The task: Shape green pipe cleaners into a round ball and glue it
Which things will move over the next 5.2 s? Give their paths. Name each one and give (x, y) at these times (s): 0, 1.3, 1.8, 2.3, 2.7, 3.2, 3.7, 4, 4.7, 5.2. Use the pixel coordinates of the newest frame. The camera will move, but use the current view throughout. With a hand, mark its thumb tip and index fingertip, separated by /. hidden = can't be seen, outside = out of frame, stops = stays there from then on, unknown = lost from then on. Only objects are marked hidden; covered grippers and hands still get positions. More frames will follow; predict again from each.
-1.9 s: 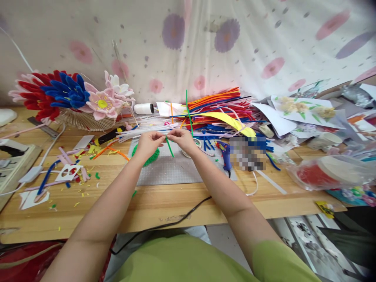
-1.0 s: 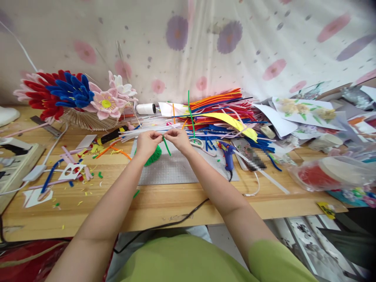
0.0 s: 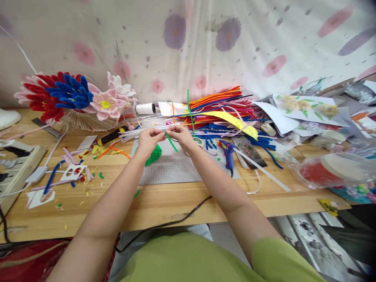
short green pipe cleaner with coiled tip: (170, 141) (160, 149) (138, 137) (133, 136) (131, 137) (137, 134) (153, 137) (154, 136) (162, 130) (162, 132)
thin white floral wires: hidden hidden hidden hidden hidden (148, 123) (158, 143) (156, 146) (161, 152) (158, 157)
left hand: (168, 132)/(163, 133) (158, 139)/(154, 139) (138, 129)/(133, 129) (132, 129)/(131, 129) (127, 129)/(127, 126) (136, 128)/(136, 127) (157, 135)/(155, 134) (158, 135)/(155, 133) (163, 134)/(165, 131) (167, 141)/(167, 135)
right hand: (166, 132)/(168, 132) (155, 138)/(157, 138) (157, 123)/(155, 123) (152, 124)/(150, 123) (150, 125)/(148, 125) (146, 117)/(150, 119) (156, 143)/(159, 145) (155, 143)/(158, 144) (160, 138)/(161, 139) (160, 137)/(164, 140)

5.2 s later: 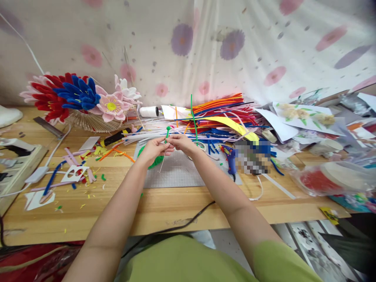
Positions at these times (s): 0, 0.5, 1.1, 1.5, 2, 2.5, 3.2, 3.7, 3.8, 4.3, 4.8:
short green pipe cleaner with coiled tip: (167, 136) (163, 138) (158, 136) (143, 134) (143, 132) (140, 130) (145, 133) (145, 133) (144, 132) (154, 110) (141, 126)
thin white floral wires: (163, 160) (160, 160) (155, 155) (146, 153) (148, 153) (150, 150) (154, 150) (155, 150) (156, 149) (156, 125) (147, 139)
left hand: (172, 145)/(172, 138) (168, 147)/(167, 149) (158, 144)/(160, 143) (145, 140)/(146, 140) (146, 139)/(147, 138) (146, 136)/(146, 136) (152, 139)/(151, 139) (152, 138)/(151, 139) (152, 138)/(150, 139) (155, 119)/(153, 119) (145, 130)/(145, 131)
right hand: (165, 140)/(168, 144) (162, 141)/(162, 143) (167, 129)/(168, 133) (177, 123)/(176, 124) (174, 120)/(172, 121) (157, 140)/(161, 139) (159, 158)/(161, 157) (162, 158)/(160, 157) (162, 157)/(161, 156) (179, 134)/(179, 134) (171, 123)/(171, 123)

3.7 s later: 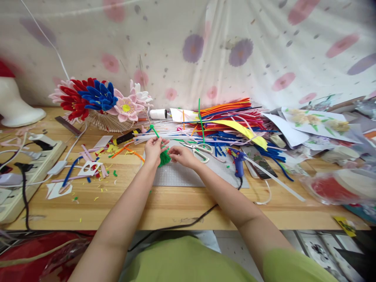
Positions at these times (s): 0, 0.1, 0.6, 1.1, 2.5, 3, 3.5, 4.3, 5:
short green pipe cleaner with coiled tip: (155, 132) (155, 132) (164, 112) (151, 126) (166, 137) (159, 130) (162, 125) (156, 121) (152, 121)
thin white floral wires: (164, 149) (165, 148) (166, 126) (156, 139) (175, 152) (171, 148) (169, 145) (167, 142) (166, 141)
left hand: (162, 137)/(160, 138) (161, 137)/(160, 139) (165, 120)/(163, 120) (155, 131)/(155, 131) (170, 142)/(171, 142) (165, 135)/(166, 135) (165, 133)/(165, 132) (159, 127)/(161, 127) (158, 127)/(158, 127)
right hand: (170, 157)/(169, 156) (170, 157)/(169, 155) (187, 135)/(186, 136) (179, 125)/(178, 125) (180, 152)/(180, 151) (171, 151)/(172, 156) (177, 151)/(174, 154) unknown

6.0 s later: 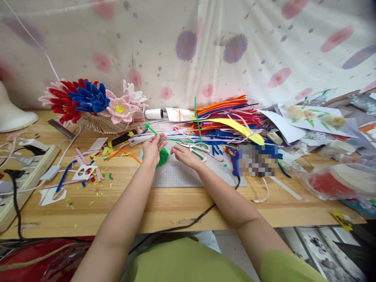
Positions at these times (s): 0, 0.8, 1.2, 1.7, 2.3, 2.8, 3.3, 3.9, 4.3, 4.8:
short green pipe cleaner with coiled tip: (152, 130) (154, 137) (155, 141) (158, 138) (160, 135) (161, 132) (160, 132) (163, 132) (161, 131) (150, 127)
left hand: (159, 135)/(160, 135) (164, 138)/(164, 140) (166, 141)/(166, 143) (169, 140)/(167, 142) (168, 138)/(166, 141) (169, 138)/(167, 138) (169, 135)/(166, 136) (174, 138)/(170, 137) (171, 136)/(168, 136) (160, 133)/(157, 133)

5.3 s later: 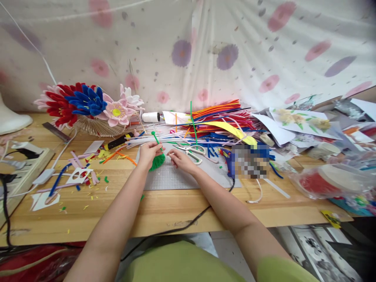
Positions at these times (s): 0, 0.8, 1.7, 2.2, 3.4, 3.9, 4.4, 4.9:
short green pipe cleaner with coiled tip: (156, 139) (158, 142) (164, 144) (171, 141) (181, 162) stops
thin white floral wires: (164, 154) (163, 153) (165, 171) (161, 171) (174, 161) (172, 157) stops
left hand: (164, 144)/(162, 144) (166, 148)/(164, 146) (169, 150)/(169, 151) (174, 149)/(174, 150) (174, 162)/(178, 161) (174, 158)/(174, 161) stops
right hand: (168, 155)/(167, 157) (164, 150)/(166, 155) (164, 144)/(163, 146) (166, 139)/(174, 144) (178, 154)/(179, 154) (174, 149)/(177, 148) (174, 147)/(175, 150) (173, 147)/(175, 150)

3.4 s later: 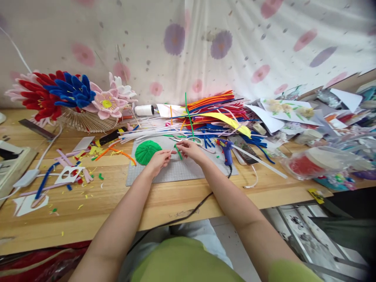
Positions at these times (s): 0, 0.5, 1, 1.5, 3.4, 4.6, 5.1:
thin white floral wires: (172, 154) (169, 149) (169, 148) (167, 151) (163, 157) (170, 152) (169, 152)
blue hot glue gun: (227, 150) (227, 150) (227, 150) (227, 150) (227, 150) (192, 137) (188, 136)
right hand: (175, 147)/(176, 146) (171, 141)/(174, 140) stops

